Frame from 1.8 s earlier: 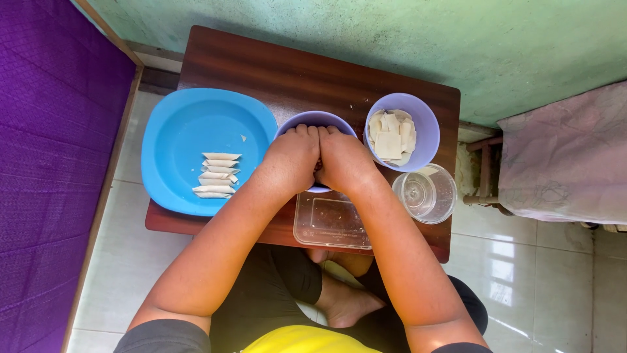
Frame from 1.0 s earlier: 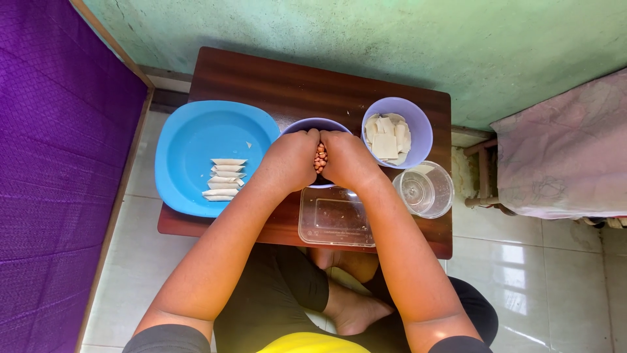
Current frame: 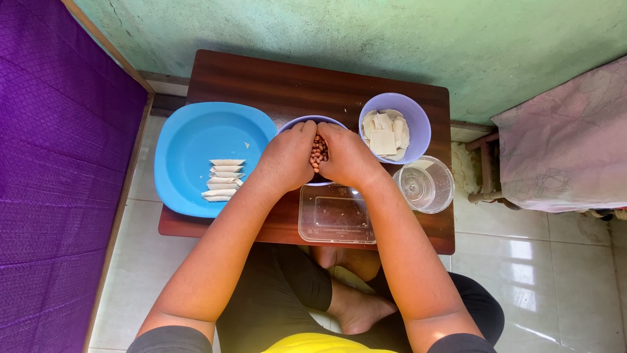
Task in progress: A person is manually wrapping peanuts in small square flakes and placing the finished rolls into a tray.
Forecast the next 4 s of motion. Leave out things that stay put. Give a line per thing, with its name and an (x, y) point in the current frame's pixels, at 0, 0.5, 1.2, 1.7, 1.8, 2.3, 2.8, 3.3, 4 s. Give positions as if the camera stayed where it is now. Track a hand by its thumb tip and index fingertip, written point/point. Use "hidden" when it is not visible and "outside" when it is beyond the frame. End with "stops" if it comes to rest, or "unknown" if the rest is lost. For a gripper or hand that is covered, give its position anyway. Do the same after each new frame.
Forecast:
left hand: (307, 158)/(312, 137) (311, 164)/(311, 141) (316, 159)/(317, 141) (314, 163)/(310, 125) (311, 163)/(307, 125) (308, 157)/(308, 129) (303, 156)/(304, 136) stops
right hand: (318, 162)/(319, 145) (318, 165)/(317, 144) (325, 155)/(325, 145) (327, 168)/(325, 130) (324, 174)/(323, 133) (320, 165)/(323, 133) (316, 165)/(323, 138) (320, 159)/(318, 143) (319, 158)/(317, 147)

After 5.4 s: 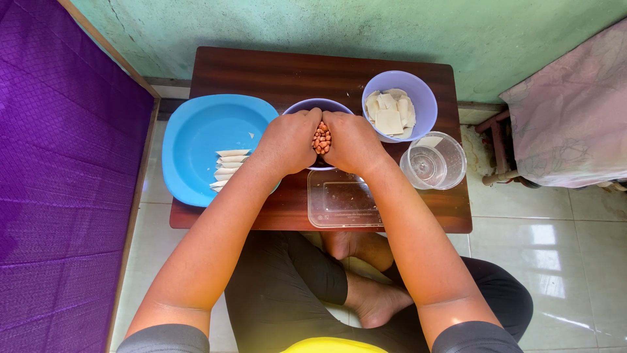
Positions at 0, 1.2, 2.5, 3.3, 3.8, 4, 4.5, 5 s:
left hand: (308, 143)/(313, 131) (312, 146)/(312, 132) (319, 154)/(311, 123) (315, 137)/(315, 125) (317, 152)/(311, 133) (318, 147)/(314, 127) (312, 138)/(312, 132) (306, 127)/(307, 125)
right hand: (322, 145)/(325, 133) (321, 148)/(325, 134) (333, 153)/(329, 123) (325, 140)/(331, 129) (331, 153)/(326, 119) (328, 145)/(325, 125) (332, 141)/(329, 132) (336, 130)/(328, 121)

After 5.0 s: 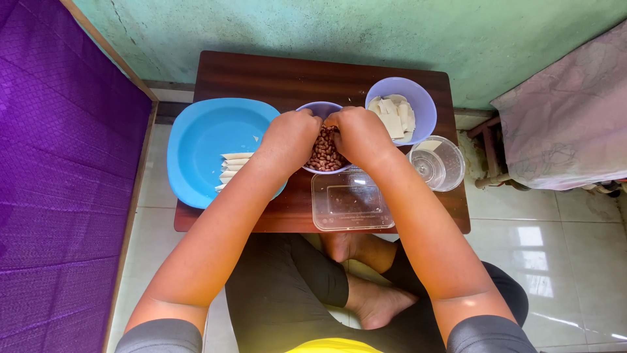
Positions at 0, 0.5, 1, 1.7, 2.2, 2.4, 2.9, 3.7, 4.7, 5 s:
handful of red-skinned peanuts: (325, 138) (322, 147) (322, 146) (320, 150) (326, 139) (325, 138) (320, 137) hidden hidden hidden
left hand: (307, 132)/(308, 130) (306, 152)/(304, 150) (312, 168)/(307, 144) (309, 159)/(311, 147) (312, 145)/(321, 130) (313, 149)/(322, 128) (304, 151)/(316, 118) (313, 165)/(310, 154) (395, 135)/(397, 125) (382, 132)/(381, 122)
right hand: (337, 135)/(328, 127) (331, 155)/(325, 152) (328, 165)/(323, 146) (329, 155)/(321, 150) (333, 143)/(326, 131) (331, 139)/(325, 127) (331, 145)/(321, 118) (328, 164)/(321, 148) (463, 138)/(465, 125) (442, 127)/(442, 112)

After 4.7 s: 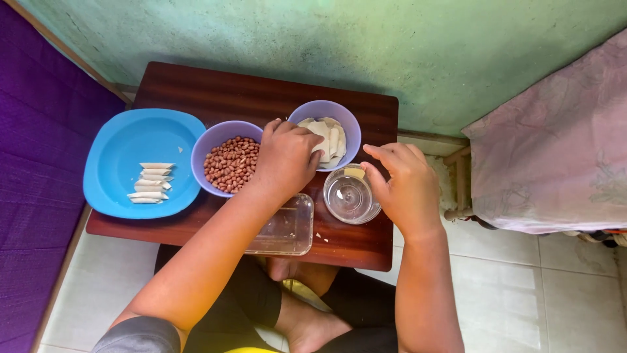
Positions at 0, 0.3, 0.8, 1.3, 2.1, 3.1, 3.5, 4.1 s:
small square pastry flake: hidden hidden hidden (342, 144) (345, 242) (254, 293) (238, 281) (261, 287)
left hand: (317, 154)/(320, 144) (312, 150)/(312, 139) (342, 138)/(332, 133) (335, 140)/(334, 142) (332, 254)/(335, 234) (247, 304)/(246, 286) (230, 297)/(232, 278) (254, 292)/(257, 286)
right hand: (366, 164)/(366, 151) (358, 149)/(357, 134) (356, 147)/(352, 133) (370, 184)/(382, 158) (352, 251)/(361, 247) (259, 303)/(267, 296) (247, 283)/(252, 274) (268, 286)/(275, 281)

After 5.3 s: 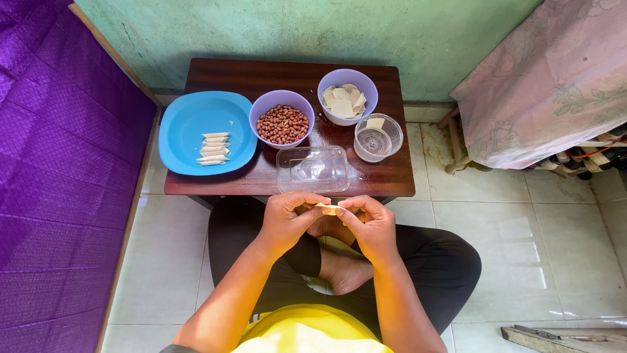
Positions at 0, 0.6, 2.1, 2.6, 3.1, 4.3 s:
small square pastry flake: (330, 209) (333, 206) (348, 176) (358, 168) (364, 175) (360, 178)
left hand: (326, 211)/(327, 203) (326, 212)/(329, 203) (339, 186)/(340, 173) (359, 176)/(354, 155) (359, 183)/(358, 162) (358, 181)/(352, 159)
right hand: (339, 211)/(341, 206) (344, 215)/(345, 207) (354, 184)/(353, 162) (368, 181)/(367, 160) (374, 174)/(371, 176) (367, 172)/(367, 176)

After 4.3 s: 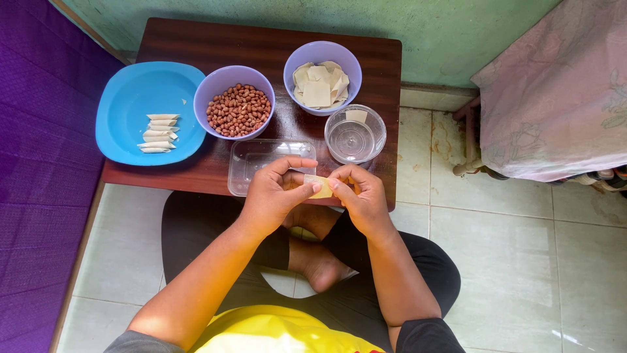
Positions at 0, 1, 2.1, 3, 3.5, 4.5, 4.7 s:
small square pastry flake: (318, 186) (320, 188) (310, 176) (319, 167) (324, 170) (330, 174) (328, 175)
left hand: (314, 190)/(312, 163) (318, 190)/(315, 165) (311, 174)/(303, 158) (313, 178)/(306, 158) (314, 182)/(308, 163) (319, 187)/(316, 167) (317, 187)/(315, 168)
right hand: (327, 181)/(327, 184) (324, 183)/(325, 183) (323, 185)/(321, 189) (330, 180)/(331, 184) (332, 179)/(332, 183) (333, 178)/(333, 179) (336, 175)/(337, 175)

